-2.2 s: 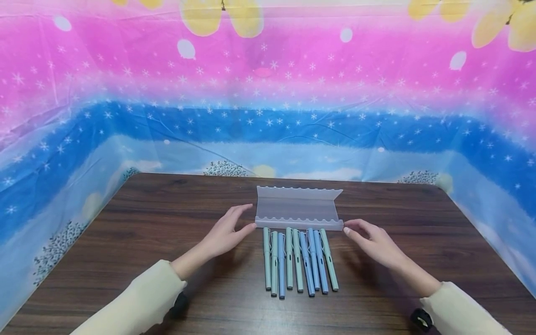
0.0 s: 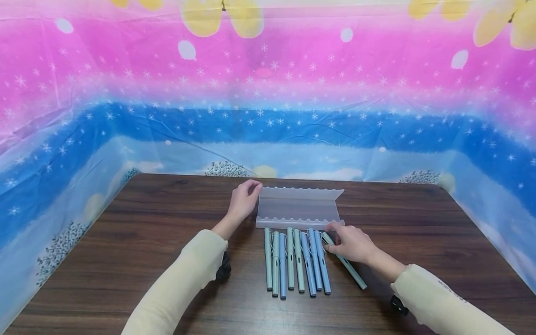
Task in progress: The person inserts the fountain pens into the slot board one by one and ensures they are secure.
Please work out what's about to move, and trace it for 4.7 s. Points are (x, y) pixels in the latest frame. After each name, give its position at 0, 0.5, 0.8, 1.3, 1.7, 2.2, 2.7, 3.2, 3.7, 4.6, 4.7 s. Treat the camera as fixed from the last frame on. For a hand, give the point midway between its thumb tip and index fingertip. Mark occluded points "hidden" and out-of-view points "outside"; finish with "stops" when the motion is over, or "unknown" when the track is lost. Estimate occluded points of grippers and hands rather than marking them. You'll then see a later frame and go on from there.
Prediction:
green fountain pen: (344, 262) (343, 259) (341, 251) (341, 240) (344, 226) (345, 205) (343, 192) (340, 195) stops
right hand: (317, 235) (318, 230) (319, 222) (324, 212) (330, 201) (333, 183) (335, 171) (331, 177) stops

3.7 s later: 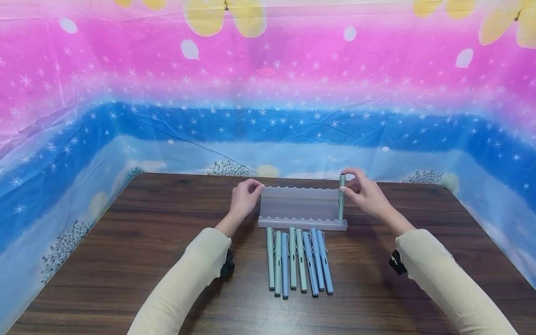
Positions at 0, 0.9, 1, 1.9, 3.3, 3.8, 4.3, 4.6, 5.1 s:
right hand: (332, 180) (331, 178) (331, 178) (334, 178) (338, 204) (322, 225) (315, 230) stops

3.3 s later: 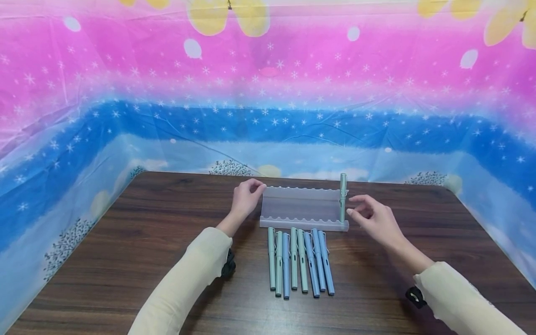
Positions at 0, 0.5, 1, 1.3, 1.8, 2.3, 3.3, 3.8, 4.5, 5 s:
blue fountain pen: (326, 262) (326, 262) (326, 262) (326, 262) (334, 264) (338, 265) (341, 256) (341, 241) (342, 218) (342, 204)
right hand: (340, 204) (324, 225) (317, 231) (317, 233) (319, 234) (320, 236) (320, 227) (324, 211) (328, 190) (328, 178)

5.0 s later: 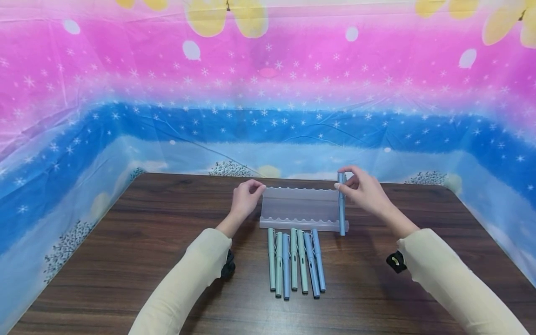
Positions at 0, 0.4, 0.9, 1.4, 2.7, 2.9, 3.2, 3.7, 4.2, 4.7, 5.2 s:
blue fountain pen: (342, 204) (341, 198) (338, 193) (335, 197) stops
right hand: (328, 178) (329, 172) (328, 169) (325, 175) (327, 180) (326, 180) (326, 180) (326, 180) (329, 178) (331, 188) (325, 210)

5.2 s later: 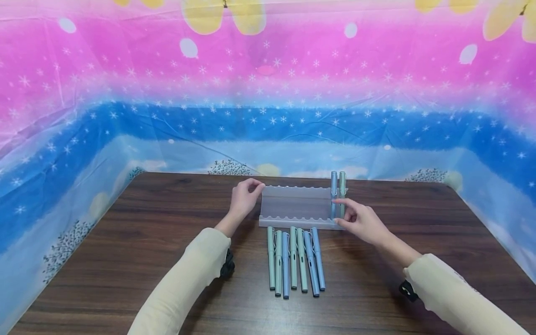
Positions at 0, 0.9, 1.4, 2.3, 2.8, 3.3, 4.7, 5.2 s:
blue fountain pen: (318, 258) (318, 258) (324, 259) (336, 262) (335, 259) (333, 245) (330, 202) (330, 193)
right hand: (325, 208) (308, 230) (306, 232) (309, 234) (313, 230) (316, 217) (319, 179) (321, 172)

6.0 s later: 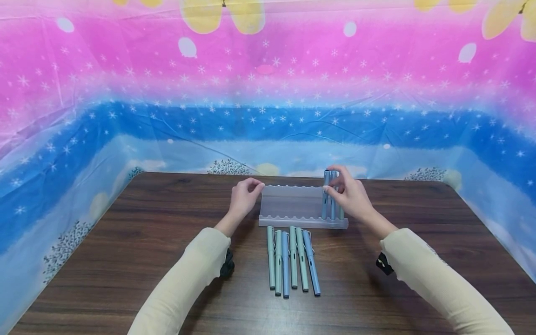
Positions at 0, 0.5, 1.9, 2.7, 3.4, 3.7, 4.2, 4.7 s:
right hand: (317, 177) (318, 178) (317, 179) (318, 177) (313, 197) (311, 208) (307, 222) (305, 232)

